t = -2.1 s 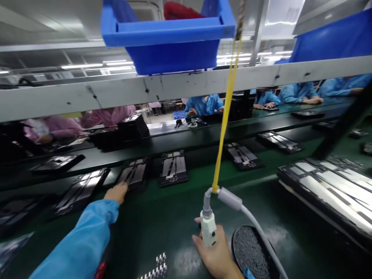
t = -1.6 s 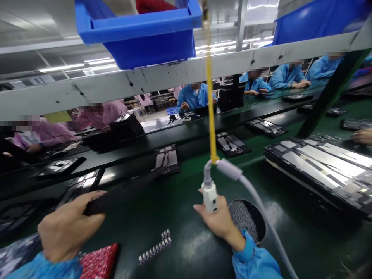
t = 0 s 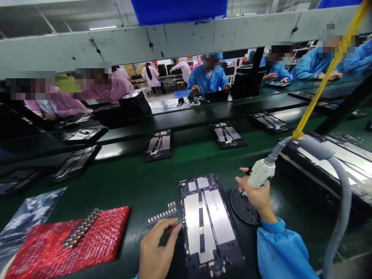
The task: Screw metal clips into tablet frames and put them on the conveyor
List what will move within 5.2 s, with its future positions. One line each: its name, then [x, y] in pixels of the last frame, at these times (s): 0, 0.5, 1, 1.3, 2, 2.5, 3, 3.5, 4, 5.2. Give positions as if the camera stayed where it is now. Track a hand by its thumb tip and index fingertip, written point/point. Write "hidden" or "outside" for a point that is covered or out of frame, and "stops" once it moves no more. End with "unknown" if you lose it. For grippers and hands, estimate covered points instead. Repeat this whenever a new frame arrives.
white electric screwdriver: [259, 174] [235, 179] [193, 175] [191, 177] [190, 180] [189, 184] [198, 177] [265, 173] [252, 173] [184, 175]
strip of metal clips: [163, 215] [163, 215] [163, 215] [163, 215] [163, 215] [163, 215] [170, 212] [172, 215] [174, 213] [156, 218]
left hand: [176, 227]/[177, 225] [182, 212]/[182, 215] [188, 207]/[187, 206] [188, 208]/[187, 206] [189, 207]/[184, 202] [188, 206]/[185, 204] [175, 215]/[175, 207] [171, 213]/[171, 214] [172, 214]/[177, 213] [169, 211]/[175, 203]
right hand: [236, 176]/[240, 171] [205, 186]/[212, 170] [171, 188]/[176, 177] [172, 188]/[176, 178] [168, 194]/[173, 181] [166, 197]/[173, 188] [172, 190]/[177, 177] [236, 176]/[243, 171] [229, 177]/[234, 171] [165, 188]/[169, 177]

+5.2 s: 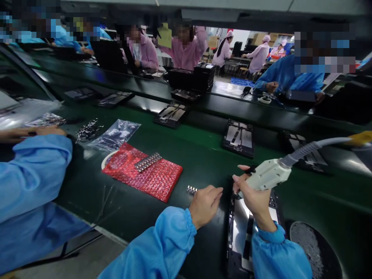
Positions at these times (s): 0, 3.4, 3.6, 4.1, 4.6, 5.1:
white electric screwdriver: [266, 176] [316, 211] outside outside [369, 232] outside
black tablet frame with silver panels: [239, 137] [233, 137] [253, 192] [232, 224] [256, 232] [254, 239]
left hand: [220, 194]/[225, 190] [221, 140]/[225, 135] [245, 200]/[256, 195] outside/[267, 267] [276, 267]/[289, 269] [223, 220]/[220, 218]
right hand: [235, 175]/[240, 167] [285, 207]/[290, 188] [339, 216]/[345, 213] [328, 216]/[339, 214] [319, 213]/[327, 212] [319, 213]/[324, 214]

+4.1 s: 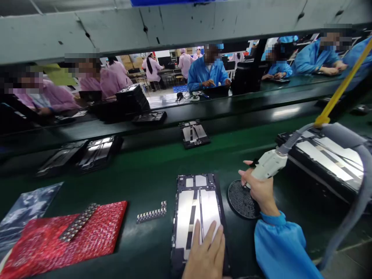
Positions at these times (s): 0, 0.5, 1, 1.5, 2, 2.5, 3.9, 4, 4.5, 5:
white electric screwdriver: [267, 166] [260, 166] [261, 168] [252, 184] [205, 176] [193, 177] [267, 173] [264, 173] [256, 171] [202, 168]
black tablet frame with silver panels: [198, 221] [208, 217] [208, 224] stops
strip of metal clips: [152, 214] [152, 214] [152, 214] [152, 214] [152, 214] [152, 214] [164, 211] [165, 209] [163, 211] [153, 218]
left hand: [229, 262]/[224, 239] [213, 239]/[222, 233] [168, 231]/[169, 230] [179, 217]/[178, 220] [186, 204]/[188, 205] [187, 205]/[185, 202] [167, 208]/[165, 208] [166, 207]/[165, 210] [167, 206]/[168, 202] [174, 207]/[175, 209]
right hand: [240, 170]/[245, 164] [236, 171]/[241, 167] [236, 171]/[240, 170] [229, 180]/[236, 171] [175, 193]/[182, 177] [168, 193]/[175, 181] [235, 177]/[244, 174] [234, 176]/[240, 173] [231, 174]/[236, 170] [176, 184]/[180, 173]

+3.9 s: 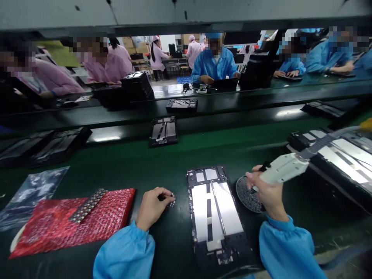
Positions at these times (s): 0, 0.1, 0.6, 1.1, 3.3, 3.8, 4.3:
white electric screwdriver: [281, 170] [277, 170] [269, 167] [218, 161] hidden hidden [208, 173]
black tablet frame with silver panels: [216, 215] [216, 215] [216, 215] [216, 215] [186, 131] [151, 135] [151, 135]
black tablet frame with silver panels: [163, 131] [163, 131] [163, 131] [163, 131] [163, 131] [124, 135] hidden
strip of metal clips: [171, 200] [172, 199] [170, 200] [162, 205] stops
left hand: [174, 197]/[172, 197] [174, 197]/[173, 199] [176, 196]/[176, 192] [182, 197]/[183, 199] [177, 146]/[177, 145] [108, 149]/[120, 144] unknown
right hand: [247, 172]/[255, 170] [245, 171]/[251, 169] [242, 169]/[246, 166] [189, 175]/[194, 164] unknown

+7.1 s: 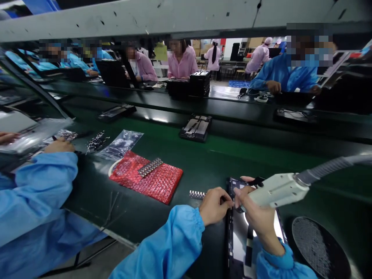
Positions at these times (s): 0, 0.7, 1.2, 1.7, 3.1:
white electric screwdriver: [277, 191] [263, 190] [284, 195] outside [262, 177]
strip of metal clips: [198, 194] [198, 194] [214, 192] [210, 195] [194, 188]
left hand: [230, 203]/[232, 206] [231, 204]/[231, 200] [217, 201]/[216, 190] [218, 195]/[217, 195] [219, 184]/[221, 181]
right hand: [236, 188]/[243, 179] [228, 188]/[232, 190] [239, 188]/[245, 179] [325, 212]/[340, 214] [230, 178]/[236, 171]

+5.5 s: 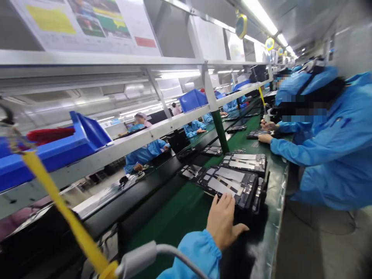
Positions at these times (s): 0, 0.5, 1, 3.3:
left hand: [245, 228]/[234, 199] [216, 210]/[213, 198] unknown

